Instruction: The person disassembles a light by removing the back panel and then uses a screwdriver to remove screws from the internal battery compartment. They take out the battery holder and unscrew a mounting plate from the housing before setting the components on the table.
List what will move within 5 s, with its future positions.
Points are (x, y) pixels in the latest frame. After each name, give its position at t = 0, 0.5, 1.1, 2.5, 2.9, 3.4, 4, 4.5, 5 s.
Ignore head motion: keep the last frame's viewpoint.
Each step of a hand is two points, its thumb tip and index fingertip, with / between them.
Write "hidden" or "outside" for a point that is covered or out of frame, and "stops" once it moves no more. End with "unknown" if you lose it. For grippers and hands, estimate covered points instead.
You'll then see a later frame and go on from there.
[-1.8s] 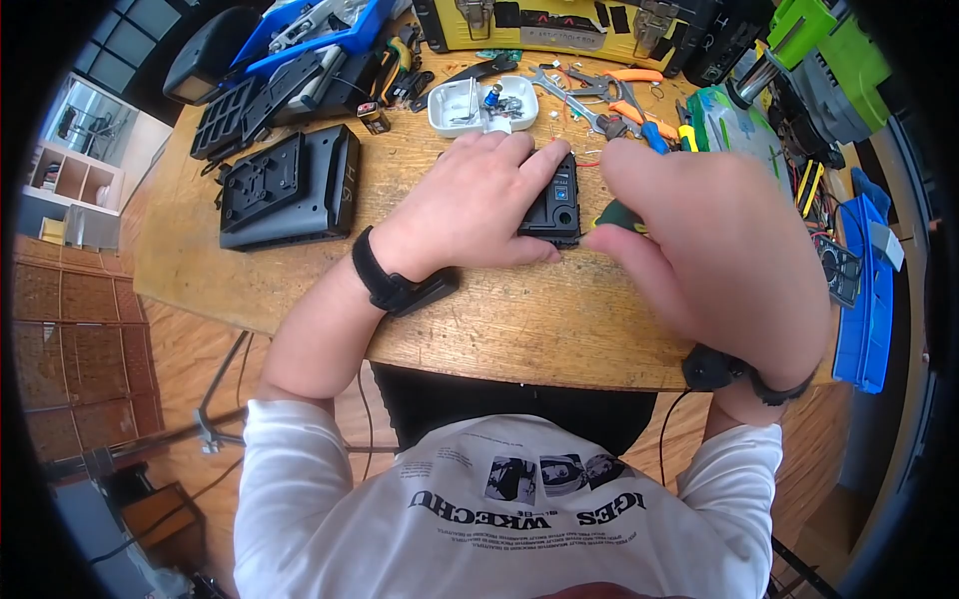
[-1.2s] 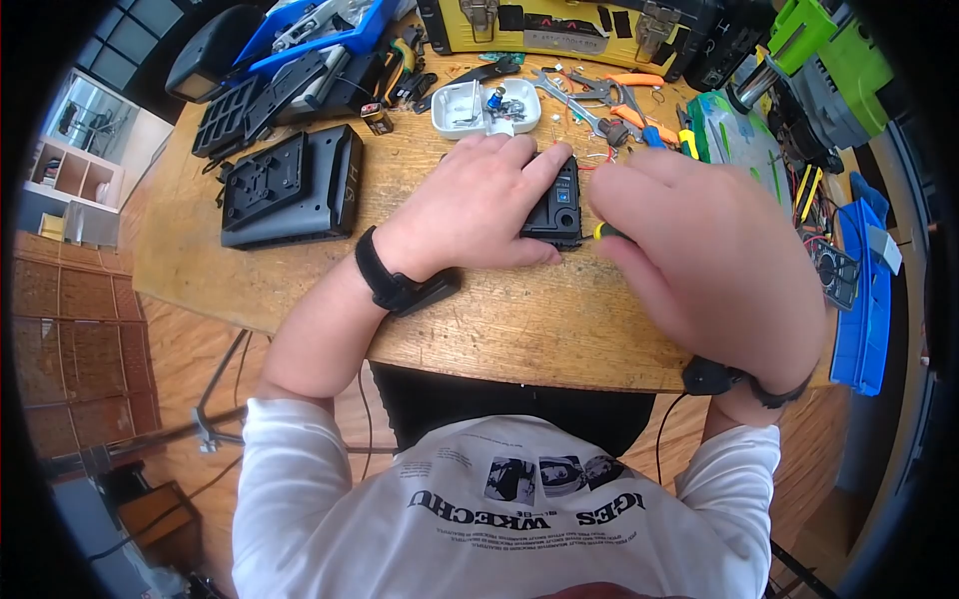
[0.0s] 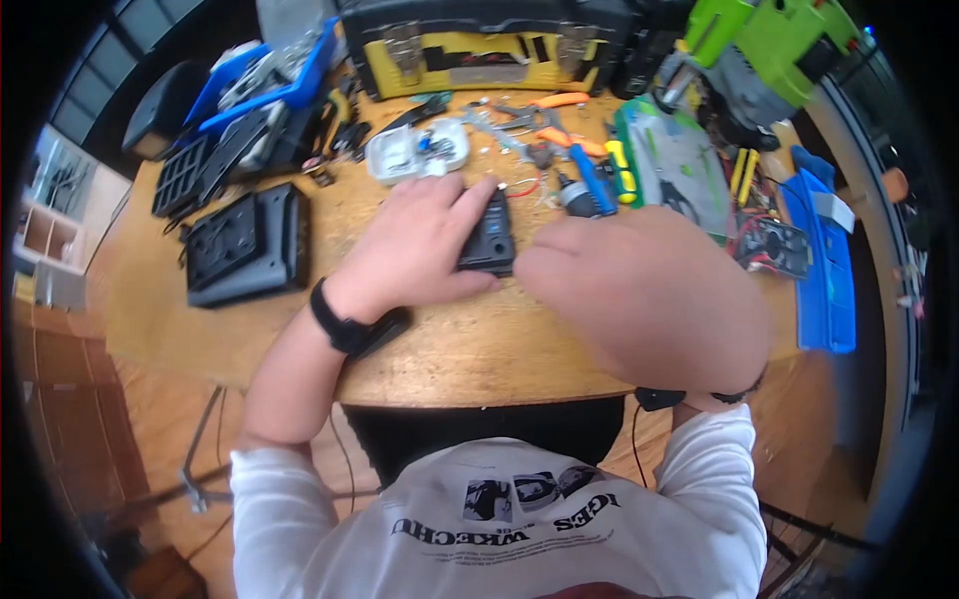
black LED panel light: (482, 240) (478, 232) (483, 231) (471, 208) (468, 204) (463, 205) (457, 199) (467, 194) (488, 198)
left hand: (484, 274)/(490, 180) (480, 279)/(481, 173) (441, 155)/(497, 170) (423, 145)/(491, 157) (424, 144)/(484, 156) (427, 147)/(486, 166) (417, 145)/(482, 159) (392, 142)/(483, 144) (409, 153)/(483, 142)
right hand: (580, 293)/(562, 276) (592, 265)/(587, 247) (537, 301)/(555, 215) (478, 297)/(509, 202) (482, 283)/(519, 204) (485, 297)/(490, 231) (450, 341)/(491, 212) (488, 299)/(544, 193) (516, 280)/(511, 228)

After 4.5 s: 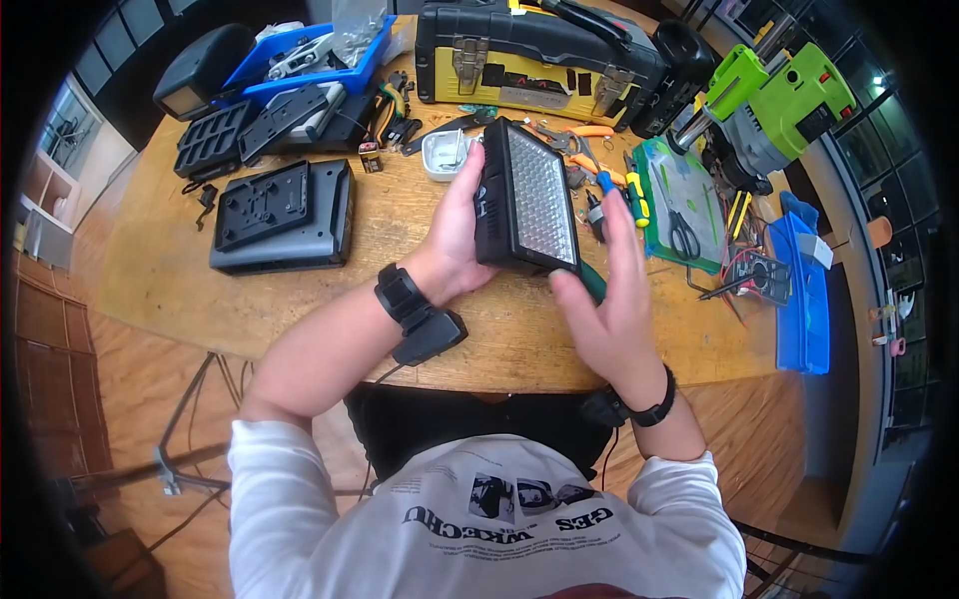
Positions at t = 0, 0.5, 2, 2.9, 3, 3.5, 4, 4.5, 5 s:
black LED panel light: (526, 198) (545, 204) (535, 257) (533, 272) (535, 293) (539, 303) stops
green and yellow screwdriver: (592, 280) hidden (697, 174) (664, 207) (656, 223) (633, 240) (636, 241) (649, 240) (662, 190)
left hand: (473, 140)/(547, 158) (496, 152)/(548, 156) (520, 287)/(570, 206) (475, 268)/(530, 176) (484, 263)/(524, 190) (497, 225)/(503, 227) (501, 277)/(508, 252) (499, 281)/(520, 255) (502, 276)/(520, 252)
right hand: (545, 286)/(601, 205) (572, 272)/(562, 231) (686, 176)/(700, 165) (661, 214)/(677, 190) (656, 230)/(669, 202) (628, 247)/(642, 222) (641, 249)/(642, 214) (642, 252)/(647, 221) (651, 199)/(662, 184)

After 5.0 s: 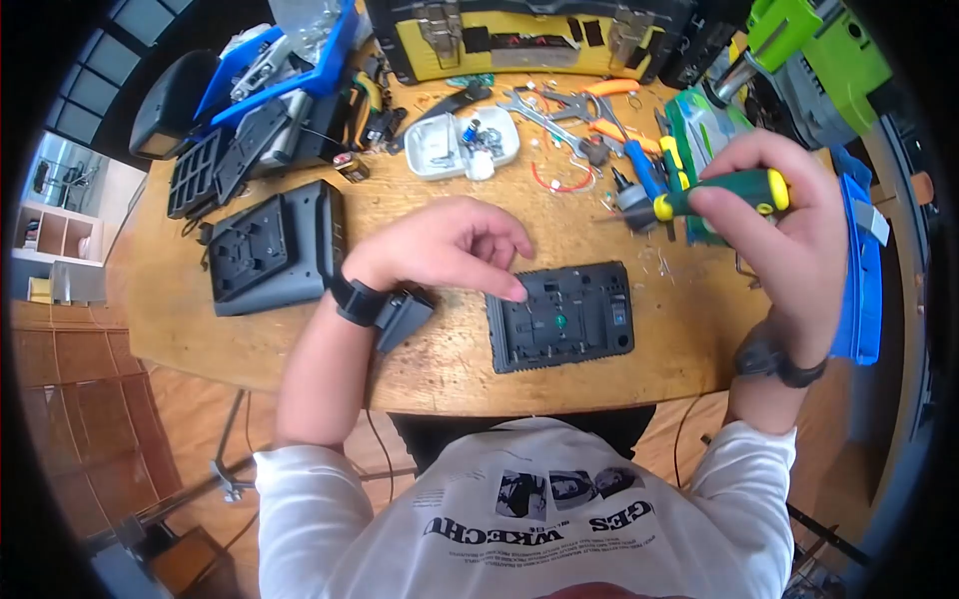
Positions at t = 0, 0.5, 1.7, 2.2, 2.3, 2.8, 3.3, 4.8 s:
green and yellow screwdriver: (707, 198) (629, 221) (620, 229) (620, 229) (619, 231) (624, 228) (622, 228) (635, 233)
left hand: (511, 299)/(532, 264) (509, 296)/(522, 254) (512, 281)/(520, 239) (512, 284)/(518, 245) (512, 286)/(516, 247) (510, 287)/(514, 248) (512, 288)/(516, 248) (488, 154)/(483, 150)
right hand: (691, 214)/(707, 191) (635, 231)/(647, 208) (628, 244)/(639, 216) (630, 244)/(639, 219) (630, 244)/(638, 220) (634, 240)/(643, 219) (634, 239)/(643, 216) (635, 246)/(650, 233)

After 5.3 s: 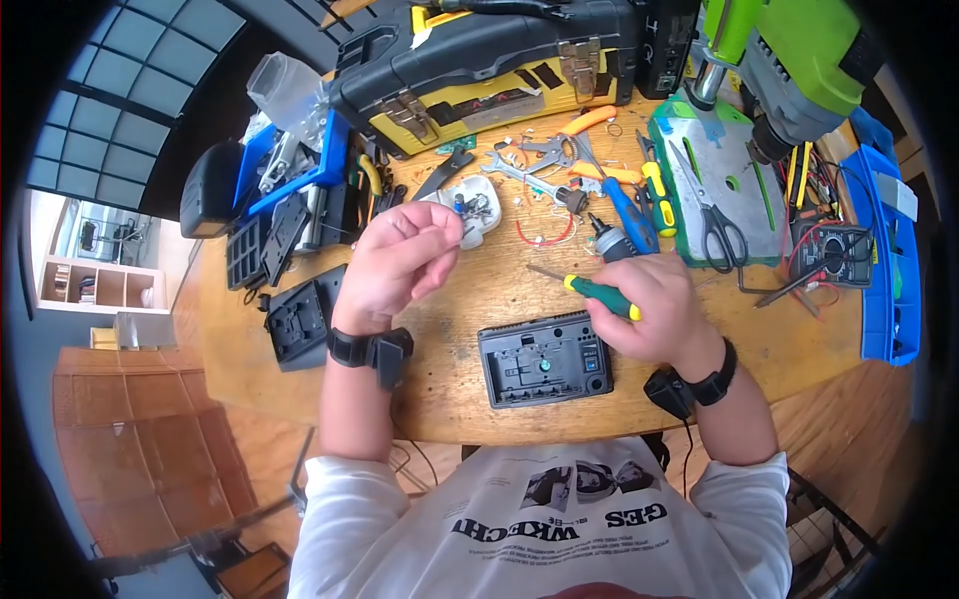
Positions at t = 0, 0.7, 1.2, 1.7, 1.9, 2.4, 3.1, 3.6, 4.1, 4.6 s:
black LED panel light: (545, 361) (545, 361) (545, 361) (545, 361) (545, 361) (545, 361) (545, 361) (546, 333) (525, 295) (526, 296)
green and yellow screwdriver: (590, 289) (587, 290) (593, 285) (596, 287) (598, 286) (598, 285) (596, 288) (622, 257) (498, 383) (455, 377)
left hand: (453, 229)/(460, 234) (450, 337)/(460, 327) (461, 358)/(466, 354) (470, 403)/(476, 399) (474, 406)/(479, 403) (476, 409)/(483, 406) (480, 417)/(478, 386) (496, 385)/(507, 322) (479, 339)/(515, 296) (498, 339)/(517, 310)
right hand: (595, 302)/(607, 290) (595, 302)/(595, 283) (597, 291)/(604, 275) (598, 289)/(604, 276) (599, 289)/(605, 277) (600, 288)/(606, 276) (598, 292)/(605, 282) (627, 258)/(636, 244) (507, 393)/(504, 361) (457, 384)/(456, 360)

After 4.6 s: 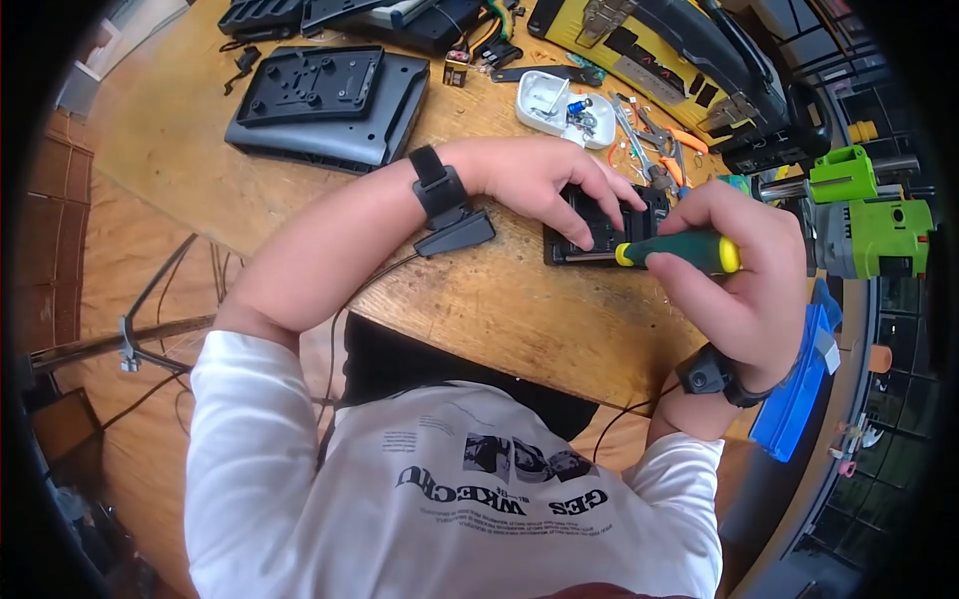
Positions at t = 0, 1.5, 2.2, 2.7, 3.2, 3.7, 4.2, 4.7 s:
black LED panel light: (604, 225) (601, 225) (593, 224) (571, 249) hidden hidden hidden hidden
green and yellow screwdriver: (664, 252) (643, 256) (633, 255) hidden hidden hidden hidden hidden
left hand: (579, 245)/(622, 231) (579, 246)/(614, 234) (581, 251)/(609, 237) (578, 246)/(623, 243) (561, 271)/(589, 235) (570, 268)/(608, 231) (572, 259)/(601, 232) (580, 273)/(604, 248)
right hand: (667, 260)/(685, 236) (648, 263)/(665, 237) (635, 259)/(651, 223) (645, 277)/(658, 249) (657, 289)/(667, 272) (667, 284)/(683, 265) (678, 305)/(693, 293) (670, 310)/(695, 291)

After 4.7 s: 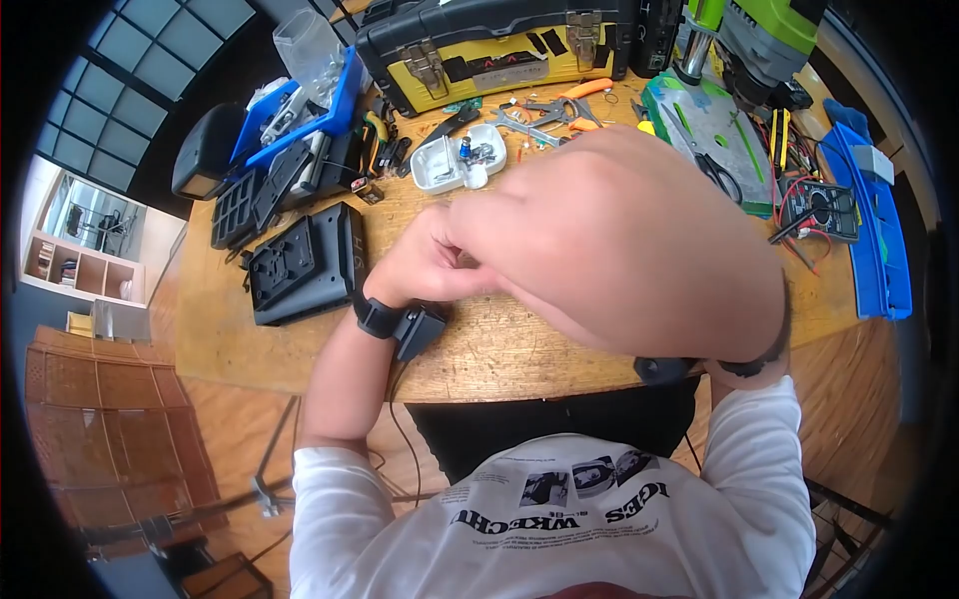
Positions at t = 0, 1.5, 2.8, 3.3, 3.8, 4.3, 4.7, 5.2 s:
black LED panel light: hidden hidden hidden (478, 259) (490, 204) (515, 189) (504, 193) (495, 200)
green and yellow screwdriver: hidden hidden (490, 253) (486, 267) (481, 281) (481, 261) (484, 259) (483, 280)
left hand: (504, 287)/(517, 252) (502, 293)/(519, 264) (503, 290)/(512, 271) (505, 286)/(518, 269) (504, 283)/(518, 262) (509, 288)/(510, 267) (504, 285)/(497, 277) (499, 285)/(508, 271)
right hand: (496, 285)/(494, 255) (490, 277)/(491, 248) (498, 291)/(513, 239) (504, 283)/(493, 253) (529, 274)/(486, 264) (486, 287)/(503, 243) (495, 278)/(491, 252) (505, 290)/(478, 258)

